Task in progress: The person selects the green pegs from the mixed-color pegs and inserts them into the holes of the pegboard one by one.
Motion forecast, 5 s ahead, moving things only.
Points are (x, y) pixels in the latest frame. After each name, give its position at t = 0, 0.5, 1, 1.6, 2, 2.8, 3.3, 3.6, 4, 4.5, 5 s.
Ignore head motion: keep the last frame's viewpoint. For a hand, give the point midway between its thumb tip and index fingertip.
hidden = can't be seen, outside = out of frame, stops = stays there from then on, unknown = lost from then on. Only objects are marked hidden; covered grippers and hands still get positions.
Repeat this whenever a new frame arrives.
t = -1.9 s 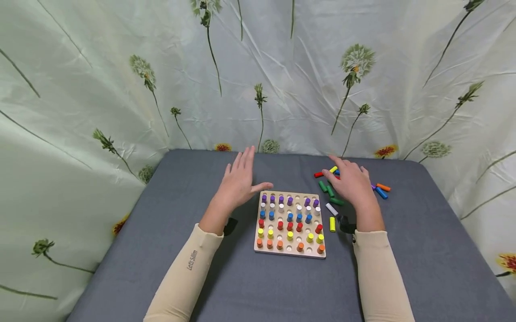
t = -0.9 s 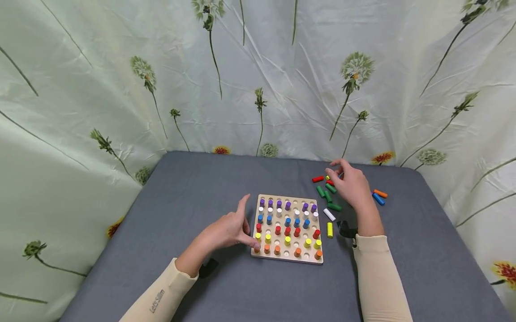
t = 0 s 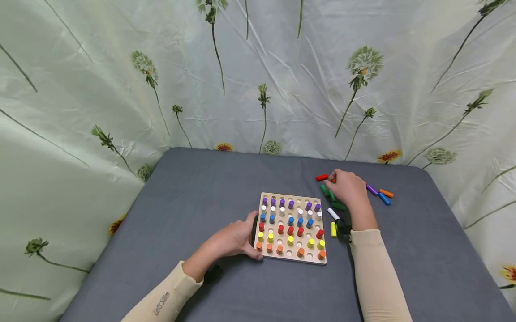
green peg: (324, 190) (323, 188) (322, 187) (318, 180) (306, 171) (271, 185) (267, 193) stops
right hand: (328, 184) (323, 192) (322, 191) (319, 183) (306, 174) (269, 189) (265, 195) (264, 195) (265, 195) (265, 195) (277, 187)

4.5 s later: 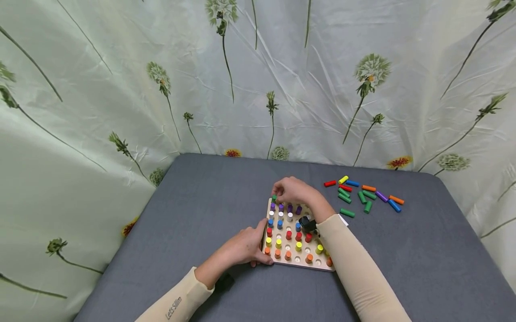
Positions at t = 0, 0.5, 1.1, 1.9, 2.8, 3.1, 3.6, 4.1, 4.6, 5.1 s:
green peg: (344, 198) (344, 198) (344, 198) (344, 198) (339, 197) (335, 190) (329, 184) (314, 181) (296, 184) (285, 192)
right hand: (273, 200) (285, 191) (323, 179) (341, 194) (338, 199) (335, 192) (327, 187) (314, 183) (295, 186) (284, 194)

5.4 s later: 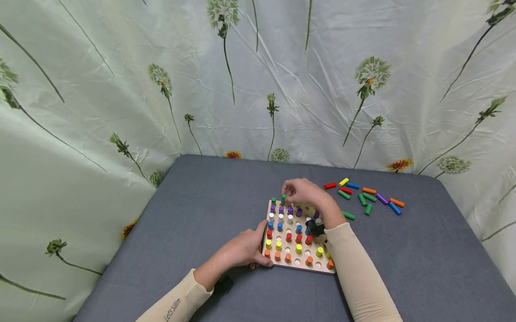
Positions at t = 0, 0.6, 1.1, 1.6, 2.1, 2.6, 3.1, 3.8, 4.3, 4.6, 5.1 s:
green peg: (344, 194) (344, 194) (344, 194) (344, 194) hidden hidden hidden (342, 193) (340, 196) (339, 196) (334, 190)
right hand: (282, 199) (282, 202) (283, 202) (285, 197) (309, 188) (333, 184) (341, 190) (343, 194) (338, 197) (337, 197) (332, 191)

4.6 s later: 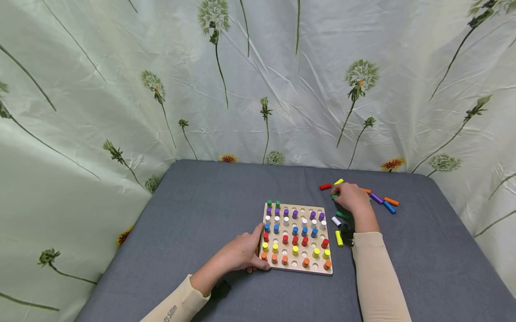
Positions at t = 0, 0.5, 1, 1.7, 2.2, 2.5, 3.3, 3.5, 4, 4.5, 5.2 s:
green peg: (334, 197) (328, 191) (316, 188) (292, 196) (286, 203) stops
right hand: (332, 198) (327, 192) (315, 191) (291, 197) (284, 204) (283, 205) (285, 206) (286, 206) (308, 194) (328, 191) (353, 193)

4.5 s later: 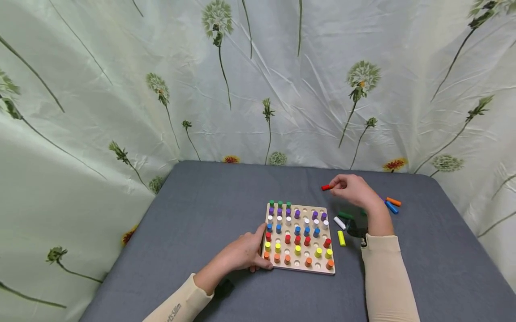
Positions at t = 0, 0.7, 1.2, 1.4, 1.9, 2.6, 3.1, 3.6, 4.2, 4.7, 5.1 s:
green peg: (359, 200) (359, 200) (359, 200) (358, 199) (353, 196) (344, 193) (326, 190) (314, 193) (300, 202) (297, 205) (297, 205)
right hand: (330, 192) (356, 193) (363, 201) (363, 201) (356, 200) (344, 196) (326, 193) (313, 196) (300, 203) (297, 207) (296, 208)

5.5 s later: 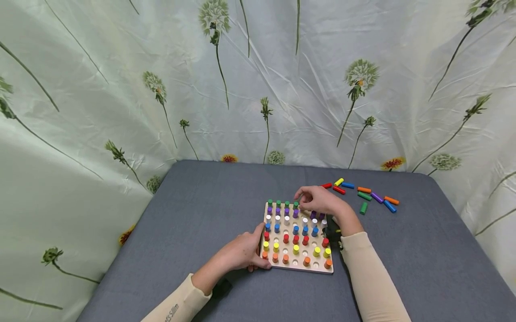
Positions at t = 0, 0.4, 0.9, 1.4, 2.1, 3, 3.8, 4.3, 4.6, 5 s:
green peg: (344, 214) (344, 214) (344, 214) (343, 214) (339, 212) (336, 193) (315, 196) (306, 202) stops
right hand: (296, 204) (317, 193) (337, 199) (341, 213) (340, 213) (337, 196) (314, 199) (306, 205) stops

